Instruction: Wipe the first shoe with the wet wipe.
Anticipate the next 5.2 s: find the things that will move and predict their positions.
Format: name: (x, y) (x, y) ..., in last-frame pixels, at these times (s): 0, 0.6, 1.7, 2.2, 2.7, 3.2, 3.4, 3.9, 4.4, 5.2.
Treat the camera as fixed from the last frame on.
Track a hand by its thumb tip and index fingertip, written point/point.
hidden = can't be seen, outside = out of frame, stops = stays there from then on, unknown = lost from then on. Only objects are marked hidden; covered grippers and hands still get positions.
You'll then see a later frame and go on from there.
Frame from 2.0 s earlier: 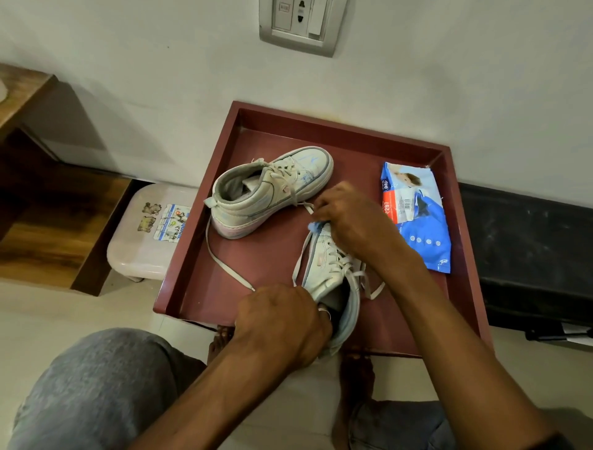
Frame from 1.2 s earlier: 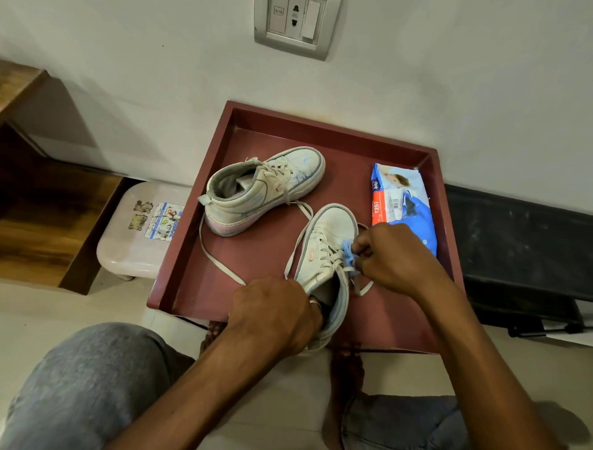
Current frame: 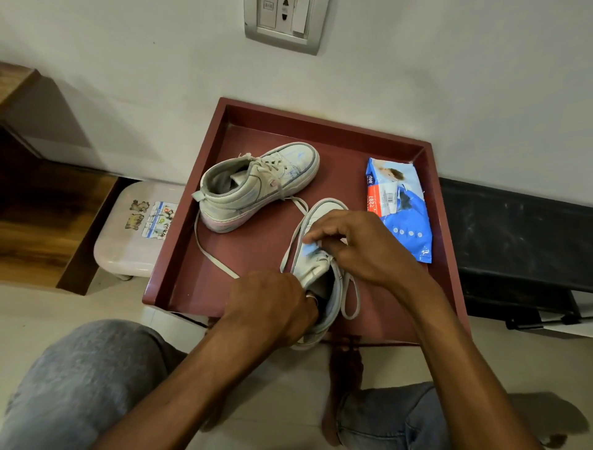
white high-top sneaker: (318, 269) (313, 266) (320, 262) (320, 262) (329, 275) (344, 311) (344, 309) (369, 233) (401, 214) (401, 214)
white high-top sneaker with blue marks: (257, 186) (257, 186) (257, 186) (257, 186) (257, 186) (257, 186) (257, 186) (257, 186) (266, 177) (247, 152)
crumpled blue wet wipe: (310, 247) (321, 204) (347, 203) (331, 207) (370, 223) (382, 310) (350, 304) (378, 238) (339, 247) (302, 236)
left hand: (310, 286)/(286, 296) (312, 285)/(285, 290) (311, 284)/(286, 291) (311, 284)/(287, 292) (308, 285)/(288, 292) (310, 283)/(289, 294) (309, 281)/(299, 286) (343, 226)/(321, 244) (252, 194)/(246, 163) (196, 203)/(201, 175)
right hand: (327, 242)/(304, 240) (328, 207)/(317, 206) (356, 209)/(348, 207) (335, 222)/(324, 220) (375, 221)/(370, 210) (347, 282)/(365, 314) (327, 290)/(349, 311) (365, 224)/(372, 234) (324, 240)/(331, 236) (291, 237)/(291, 215)

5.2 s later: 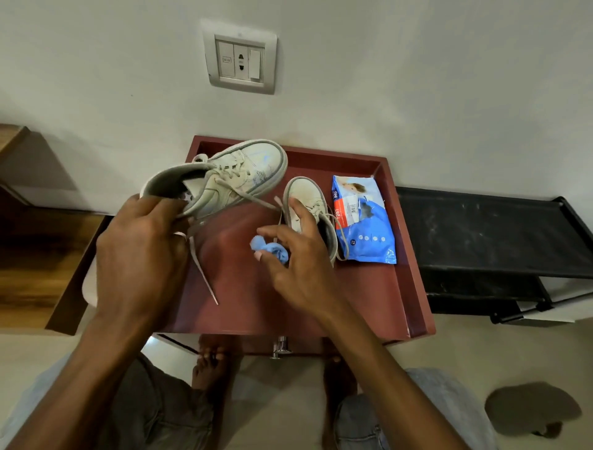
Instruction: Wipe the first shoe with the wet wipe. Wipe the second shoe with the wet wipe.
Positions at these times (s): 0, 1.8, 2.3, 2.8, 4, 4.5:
white high-top sneaker with blue marks: (218, 181) hidden (224, 149) (255, 243) (277, 286) (276, 287)
crumpled blue wet wipe: (270, 249) (297, 237) (225, 296) (247, 59) (290, 254) (265, 272)
right hand: (259, 250)/(258, 231) (299, 239)/(296, 234) (236, 294)/(215, 280) (258, 66)/(236, 29) (303, 253)/(296, 233) (278, 285)/(272, 260)

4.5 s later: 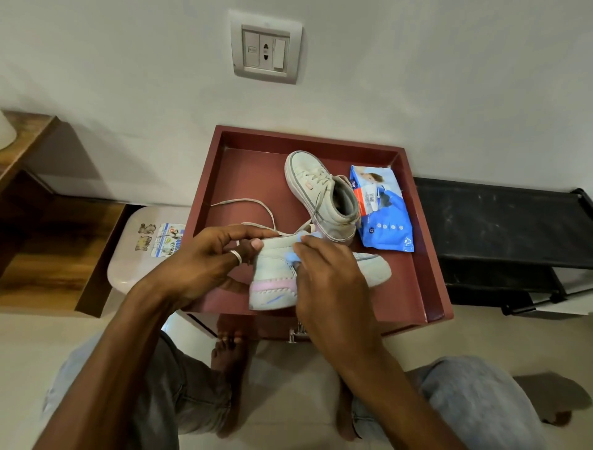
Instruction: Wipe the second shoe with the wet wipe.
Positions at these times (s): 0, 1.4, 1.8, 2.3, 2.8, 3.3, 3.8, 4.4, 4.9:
white high-top sneaker with blue marks: (301, 271) (308, 269) (317, 263) (317, 266) (312, 268) (312, 269) (300, 257) (282, 259) (285, 257)
crumpled blue wet wipe: (295, 254) (287, 250) (265, 273) (272, 247) (286, 249) (272, 264) (256, 258) (281, 239) (287, 243)
left hand: (261, 239)/(283, 234) (262, 243)/(283, 238) (263, 242)/(284, 236) (261, 243)/(280, 238) (257, 241)/(278, 235) (262, 256)/(272, 250) (251, 252)/(263, 242) (253, 244)/(267, 234) (251, 245)/(267, 237)
right hand: (307, 267)/(301, 243) (297, 269)/(284, 250) (273, 292)/(258, 275) (275, 271)/(263, 255) (304, 263)/(288, 246) (271, 292)/(260, 275) (259, 276)/(255, 259) (296, 245)/(289, 233) (303, 249)/(293, 236)

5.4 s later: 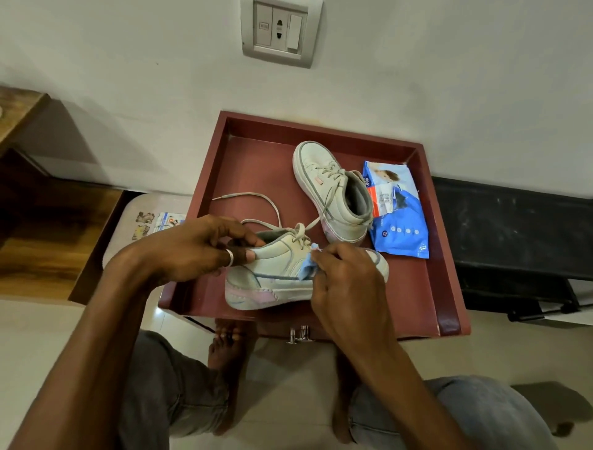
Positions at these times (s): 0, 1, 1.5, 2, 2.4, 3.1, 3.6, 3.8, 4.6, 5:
white high-top sneaker with blue marks: (295, 271) (297, 278) (303, 273) (303, 272) (302, 269) (300, 271) (306, 279) stops
crumpled blue wet wipe: (309, 262) (323, 273) (365, 260) (356, 270) (333, 270) (378, 270) (342, 271) (352, 290) (354, 286) (359, 279)
left hand: (257, 252)/(271, 250) (285, 261)/(297, 252) (290, 250)/(300, 237) (291, 247)/(289, 251) (289, 242)/(285, 250) (288, 248)/(287, 249) (285, 279)/(292, 255) (279, 278)/(294, 243) (283, 273)/(294, 240) (284, 270)/(294, 236)
right hand: (324, 265)/(317, 254) (338, 285)/(328, 277) (379, 267)/(379, 253) (369, 282)/(356, 272) (348, 287)/(336, 275) (380, 278)/(376, 268) (353, 288)/(339, 283) (359, 291)/(346, 286) (366, 281)/(350, 280) (370, 275)/(353, 272)

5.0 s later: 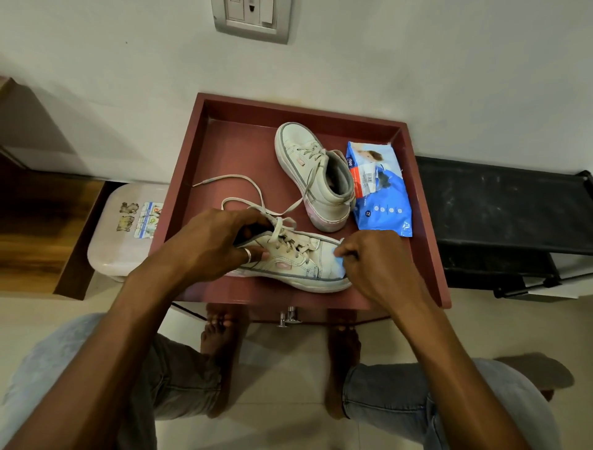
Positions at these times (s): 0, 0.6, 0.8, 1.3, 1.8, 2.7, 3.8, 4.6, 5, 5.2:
white high-top sneaker with blue marks: (285, 256) (284, 257) (272, 251) (250, 254) (253, 248) (260, 251) stops
crumpled blue wet wipe: (340, 258) (332, 261) (321, 255) (293, 265) (324, 246) (328, 233) (264, 243) (288, 228) (254, 240) (321, 220)
left hand: (264, 252)/(273, 218) (264, 250)/(273, 216) (251, 242)/(258, 212) (236, 236)/(236, 229) (238, 227)/(235, 227) (245, 210)/(240, 226) (255, 207)/(249, 232) (248, 214)/(248, 235) (252, 213)/(243, 237) (253, 211)/(233, 237)
right hand: (350, 254)/(334, 251) (343, 257)/(326, 256) (327, 255)/(323, 259) (306, 260)/(295, 261) (332, 242)/(322, 241) (337, 228)/(328, 223) (275, 252)/(268, 239) (305, 254)/(291, 234) (263, 273)/(248, 253) (336, 233)/(324, 222)

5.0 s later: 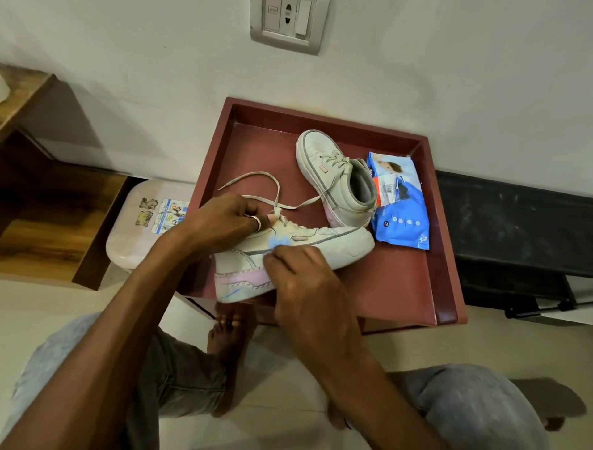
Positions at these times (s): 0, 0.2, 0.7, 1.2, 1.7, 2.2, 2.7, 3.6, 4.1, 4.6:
crumpled blue wet wipe: (278, 242) (343, 227) (283, 241) (278, 244) (242, 248) (228, 254) (220, 254) (265, 254) (295, 254) (300, 256)
left hand: (276, 216)/(266, 239) (277, 214)/(258, 238) (276, 216)/(263, 238) (275, 215)/(265, 238) (276, 218)/(275, 231) (269, 218)/(276, 230) (276, 219)/(278, 235) (277, 218)/(262, 239) stops
right hand: (286, 275)/(272, 255) (357, 241)/(346, 229) (296, 270)/(281, 255) (286, 278)/(272, 257) (248, 278)/(243, 260) (229, 285)/(223, 268) (227, 284)/(218, 272) (270, 287)/(260, 265) (300, 284)/(290, 267) (304, 281)/(296, 265)

